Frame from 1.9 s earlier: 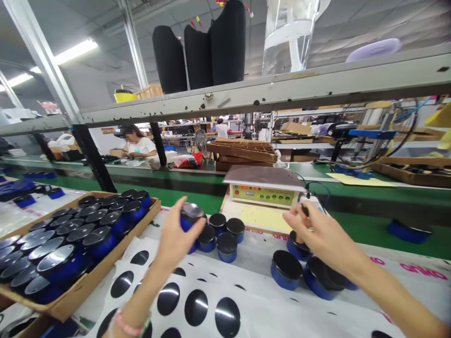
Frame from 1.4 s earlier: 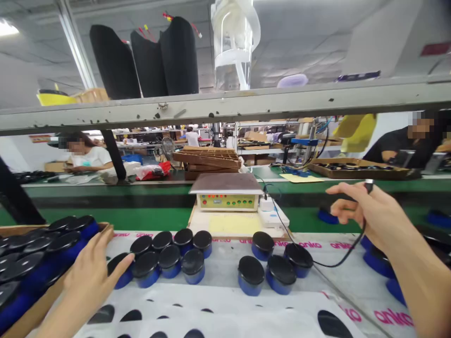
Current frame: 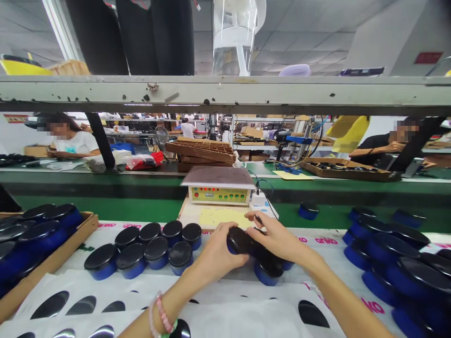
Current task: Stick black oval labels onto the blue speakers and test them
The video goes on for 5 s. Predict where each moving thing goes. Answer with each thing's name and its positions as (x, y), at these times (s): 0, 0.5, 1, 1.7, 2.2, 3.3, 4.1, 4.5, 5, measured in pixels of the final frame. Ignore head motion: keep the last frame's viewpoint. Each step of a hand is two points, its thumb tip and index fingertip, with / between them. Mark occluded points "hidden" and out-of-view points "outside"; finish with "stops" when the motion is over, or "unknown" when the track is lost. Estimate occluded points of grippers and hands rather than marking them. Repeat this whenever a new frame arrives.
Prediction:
blue speaker with black top: (238, 241) (236, 258) (250, 247) (167, 195) (104, 239) stops
blue speaker with black top: (268, 269) (263, 266) (251, 263) (234, 259) (234, 259) (249, 263) (249, 240) (237, 240) (234, 236)
black test cable with plug: (258, 222) (260, 255) (267, 225) (301, 206) (290, 221) (276, 226) (272, 226) (262, 246) (260, 245)
left hand: (246, 257)/(237, 226) (241, 282)/(239, 246) (262, 272)/(261, 223) (174, 203)/(169, 187) (119, 210)/(113, 212) (250, 280)/(252, 250) (235, 217)/(260, 228) (242, 241)/(249, 231) (241, 237)/(230, 217)
right hand: (248, 230)/(245, 223) (263, 268)/(261, 254) (253, 241)/(267, 239) (279, 207)/(305, 216) (278, 227)/(285, 229) (272, 231)/(272, 227) (254, 236)/(254, 221) (261, 251)/(264, 267) (258, 250)/(276, 277)

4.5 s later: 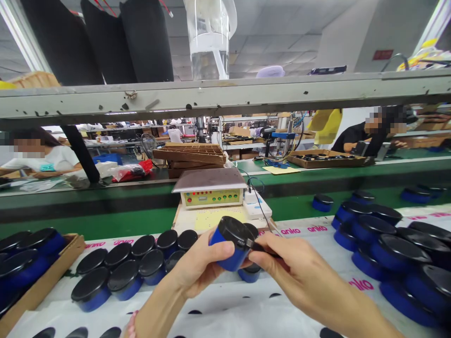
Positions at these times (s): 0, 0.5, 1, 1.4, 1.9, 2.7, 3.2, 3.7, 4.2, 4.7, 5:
blue speaker with black top: (231, 243) (228, 239) (230, 234) (228, 232) (217, 232) (235, 244) (236, 248) (226, 244) (228, 246) (231, 254) (232, 253)
black test cable with plug: (256, 246) (255, 245) (255, 238) (250, 239) (290, 195) (306, 197) (270, 227) (249, 242) (254, 244) (252, 245) (258, 246)
left hand: (236, 244)/(243, 232) (235, 240)/(223, 221) (231, 249)/(248, 257) (226, 246)/(236, 245) (222, 238)/(214, 214) (231, 238)/(229, 225) (227, 230)/(242, 228) (219, 222)/(229, 222) (247, 260)/(223, 217) (251, 274)/(226, 219) (249, 274)/(225, 221)
right hand: (255, 251)/(260, 266) (253, 251)/(272, 275) (248, 238)/(245, 249) (245, 241)/(241, 248) (284, 197)/(287, 204) (296, 191)/(300, 188) (253, 244)/(263, 251) (253, 245)/(258, 263) (253, 244)/(241, 246) (249, 247)/(251, 263) (250, 251)/(261, 269)

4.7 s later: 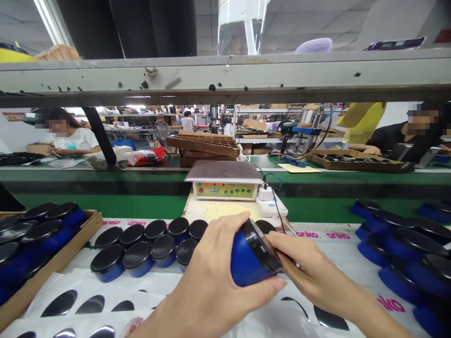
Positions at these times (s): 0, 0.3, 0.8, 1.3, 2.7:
blue speaker with black top: (254, 253) (253, 253) (254, 248) (260, 257) (262, 256)
black test cable with plug: (275, 246) (282, 249) (289, 254) (292, 265) (290, 263)
left hand: (276, 279)/(250, 215) (275, 279)/(246, 217) (265, 269)/(260, 218) (245, 269)/(269, 271) (289, 308)/(263, 254)
right hand: (271, 248)/(272, 265) (274, 253)/(286, 275) (270, 250)/(274, 266) (264, 257)/(276, 271) (268, 269)/(267, 224)

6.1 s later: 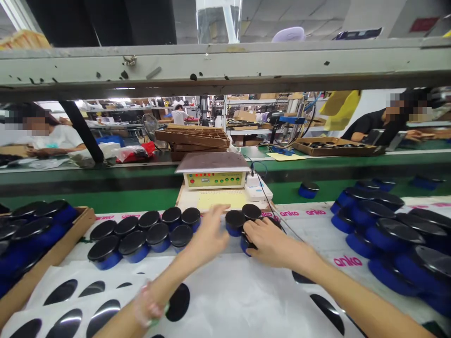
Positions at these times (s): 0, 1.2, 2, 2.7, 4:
blue speaker with black top: (235, 223) (234, 224) (246, 219) (209, 228) hidden
blue speaker with black top: (250, 242) (252, 240) (252, 240) (252, 240) (241, 217)
blue speaker with black top: (252, 213) (248, 211) (241, 218) (234, 224) (234, 224)
black test cable with plug: (258, 223) (250, 207) (255, 200) (266, 202) (257, 205)
right hand: (250, 244)/(251, 241) (244, 212)/(252, 210) (243, 203)/(254, 210) (260, 210)/(265, 208) (242, 212)/(241, 208)

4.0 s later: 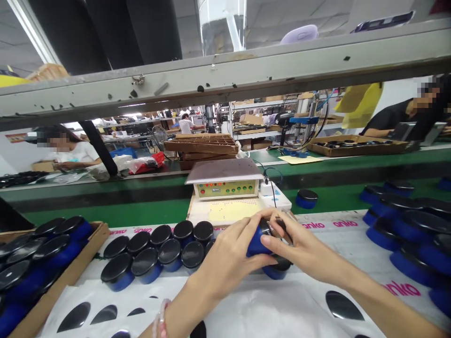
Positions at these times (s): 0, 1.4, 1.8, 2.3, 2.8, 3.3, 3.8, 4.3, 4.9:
blue speaker with black top: (262, 239) (261, 245) (261, 248) (259, 248) (226, 222) (230, 225) hidden hidden (224, 235)
blue speaker with black top: (251, 241) (251, 241) (251, 241) (251, 241) (251, 241) (251, 241) (257, 238) (266, 229) (273, 229)
blue speaker with black top: hidden hidden hidden hidden (272, 259) (282, 251) (283, 254) (283, 254) (294, 252)
black test cable with plug: (280, 223) (292, 233) (295, 229) (294, 231) (276, 241) (281, 238) (301, 208) (295, 195) (341, 206)
left hand: (275, 261)/(267, 214) (274, 261)/(264, 217) (250, 254)/(263, 226) (241, 251)/(266, 234) (234, 227)/(232, 212) (244, 237)/(242, 226) (261, 254)/(268, 228) (262, 258)/(283, 223) (307, 284)/(297, 238)
right hand: (263, 232)/(260, 226) (277, 271)/(262, 229) (273, 255)/(268, 233) (267, 258)/(254, 225) (274, 267)/(274, 252) (282, 258)/(281, 246) (297, 217)/(301, 217) (290, 199)/(291, 194) (330, 213)/(334, 204)

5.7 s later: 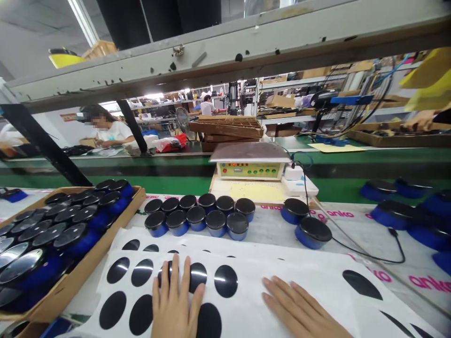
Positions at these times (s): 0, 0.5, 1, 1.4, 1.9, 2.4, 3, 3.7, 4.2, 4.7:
blue speaker with black top: (237, 225) (237, 225) (237, 225) (237, 225) (237, 225) (237, 224) (263, 300) stops
white sheet of black oval labels: (236, 299) (262, 302) (261, 298) (261, 297) (259, 297) (242, 295) stops
black oval label: (209, 322) (209, 322) (209, 322) (253, 313) (252, 311) (293, 305) (254, 280) (245, 279) (246, 277) (252, 278)
left hand: (194, 284)/(189, 258) (230, 286)/(225, 257) (232, 280)/(242, 260) (229, 278)/(242, 260) (224, 276)/(240, 259) (246, 230)/(233, 215) (267, 322)/(255, 269) (267, 314)/(254, 266) (264, 315)/(254, 268) (263, 312)/(270, 271)
right hand: outside/(255, 296) (331, 304)/(312, 283) (266, 333)/(252, 303) (268, 335)/(253, 307) (267, 322)/(249, 305) (305, 287)/(306, 303) (276, 278)/(281, 297) (272, 279)/(277, 298) (272, 279)/(278, 298) (280, 266)/(306, 294)

